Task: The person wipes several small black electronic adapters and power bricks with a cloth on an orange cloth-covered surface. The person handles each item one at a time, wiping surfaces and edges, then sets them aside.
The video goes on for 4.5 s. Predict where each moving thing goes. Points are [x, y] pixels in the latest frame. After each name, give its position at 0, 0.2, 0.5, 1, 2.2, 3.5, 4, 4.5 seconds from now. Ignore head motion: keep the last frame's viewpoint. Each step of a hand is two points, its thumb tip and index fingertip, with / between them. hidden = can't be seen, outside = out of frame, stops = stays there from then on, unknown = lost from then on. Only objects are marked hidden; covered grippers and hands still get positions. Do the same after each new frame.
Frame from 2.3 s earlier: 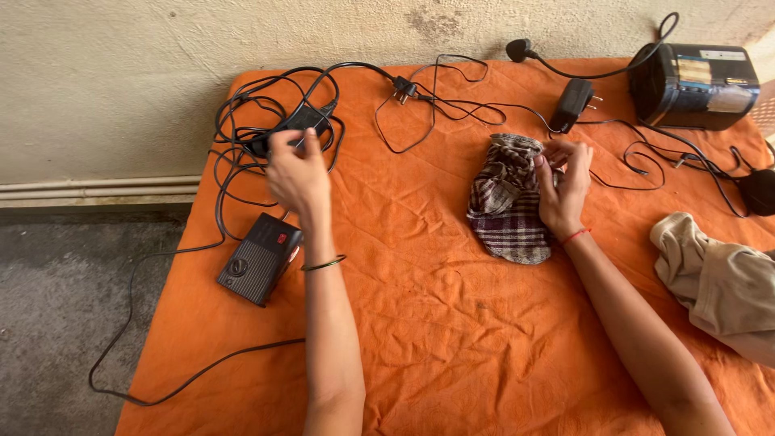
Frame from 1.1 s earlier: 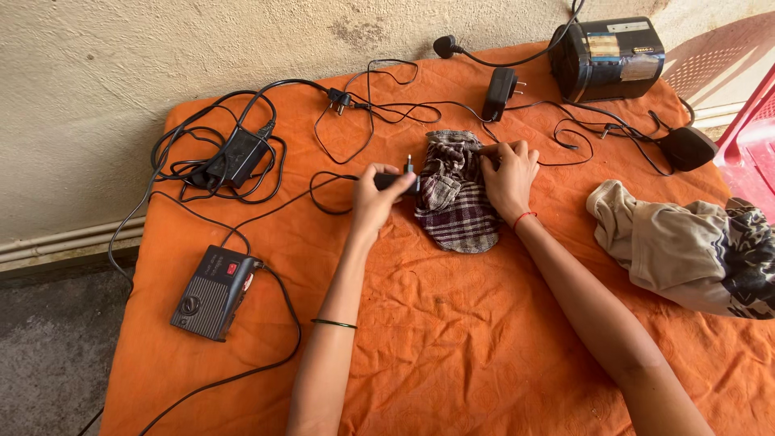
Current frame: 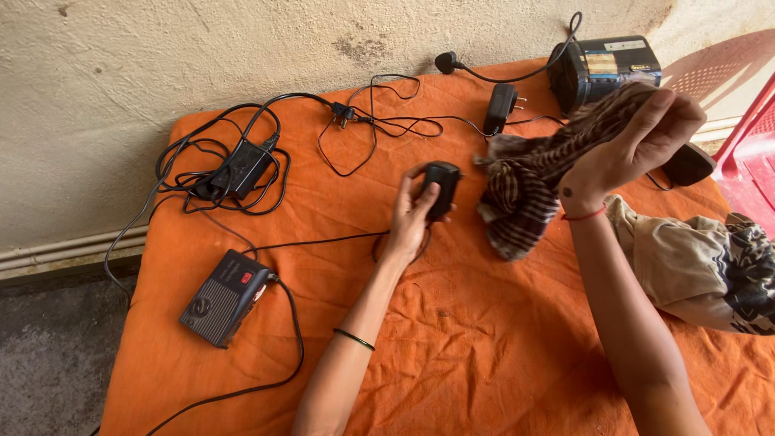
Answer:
black plug-in adapter with white label: [438, 190] [466, 187] [437, 185] [436, 196] [426, 201] [431, 202] [428, 188] [427, 188]
maroon and white checkered cloth: [545, 170] [523, 201] [509, 212] stops
left hand: [432, 186]/[431, 166] [454, 188]/[455, 166] [450, 200]/[427, 167] [446, 207]/[431, 173] [440, 212]/[426, 183] [434, 205]/[420, 197] [412, 195]/[421, 186] [429, 204]/[415, 185]
right hand: [649, 97]/[639, 104] [524, 125]/[522, 136] [537, 139]/[542, 143] [529, 124]/[542, 127] [442, 185]/[440, 174] [448, 189]/[443, 180] [447, 193]/[440, 182] [445, 194]/[436, 178]

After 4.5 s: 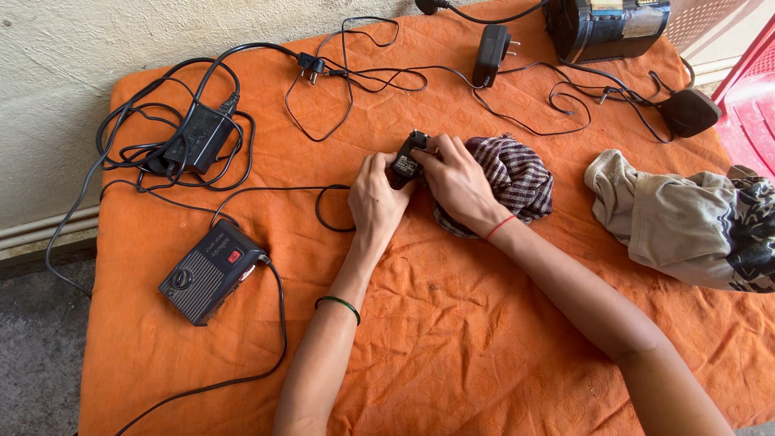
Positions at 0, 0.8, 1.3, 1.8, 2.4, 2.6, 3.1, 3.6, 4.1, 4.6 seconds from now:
black plug-in adapter with white label: [407, 161] [409, 165] [411, 169] [416, 173] [415, 173] [408, 169] [400, 165] [419, 173] stops
left hand: [410, 179]/[393, 159] [410, 187]/[398, 150] [425, 185]/[409, 153] [409, 182]/[415, 153] [411, 186]/[407, 150] [409, 179]/[398, 146] [410, 178]/[396, 149] [428, 186]/[414, 159] [423, 190]/[416, 156] [419, 190]/[417, 157]
right hand: [426, 168]/[416, 150] [448, 155]/[447, 146] [439, 164]/[434, 156] [453, 152]/[445, 141] [454, 165]/[436, 157] [447, 168]/[433, 158] [439, 178]/[427, 169] [447, 165]/[441, 156] [451, 164]/[435, 161] [445, 160]/[450, 142]

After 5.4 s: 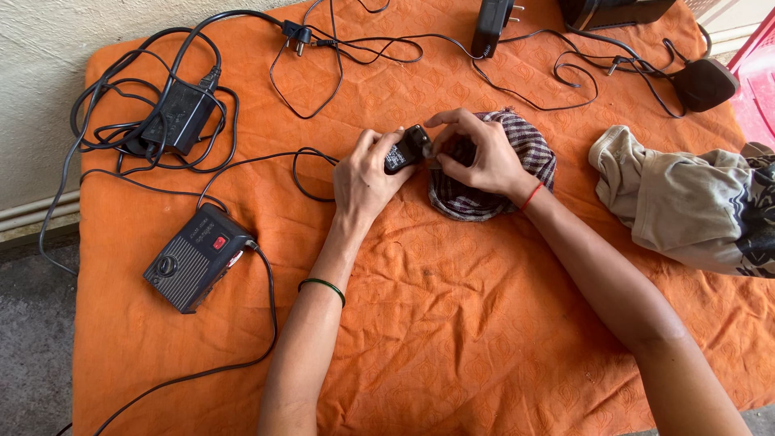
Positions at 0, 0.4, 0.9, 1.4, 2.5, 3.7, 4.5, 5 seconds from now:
left hand: [413, 167]/[399, 133] [408, 156]/[400, 130] [383, 149]/[397, 126] [390, 151]/[409, 120] [412, 160]/[391, 132] [406, 163]/[393, 130] [413, 172]/[399, 142] [415, 177]/[399, 143]
right hand: [446, 153]/[439, 126] [437, 147]/[426, 133] [425, 164]/[411, 143] [431, 159]/[416, 148] [427, 155]/[423, 144] [428, 161]/[421, 152] [423, 143]/[418, 131] [430, 132]/[426, 123]

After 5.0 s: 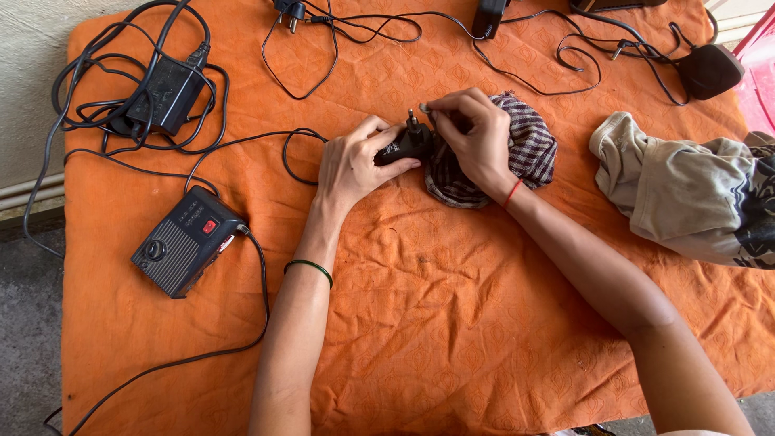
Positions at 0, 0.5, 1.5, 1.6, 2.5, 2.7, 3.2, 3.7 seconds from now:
left hand: [417, 164]/[402, 128] [413, 165]/[408, 119] [412, 161]/[409, 120] [408, 158]/[405, 119] [390, 142]/[398, 111] [392, 146]/[401, 114] [408, 158]/[409, 125] [409, 156]/[408, 126]
right hand: [434, 117]/[431, 107] [437, 135]/[433, 127] [434, 140]/[434, 133] [436, 145]/[434, 137] [419, 146]/[419, 133] [424, 139]/[433, 122] [431, 151]/[428, 134] [434, 152]/[429, 134]

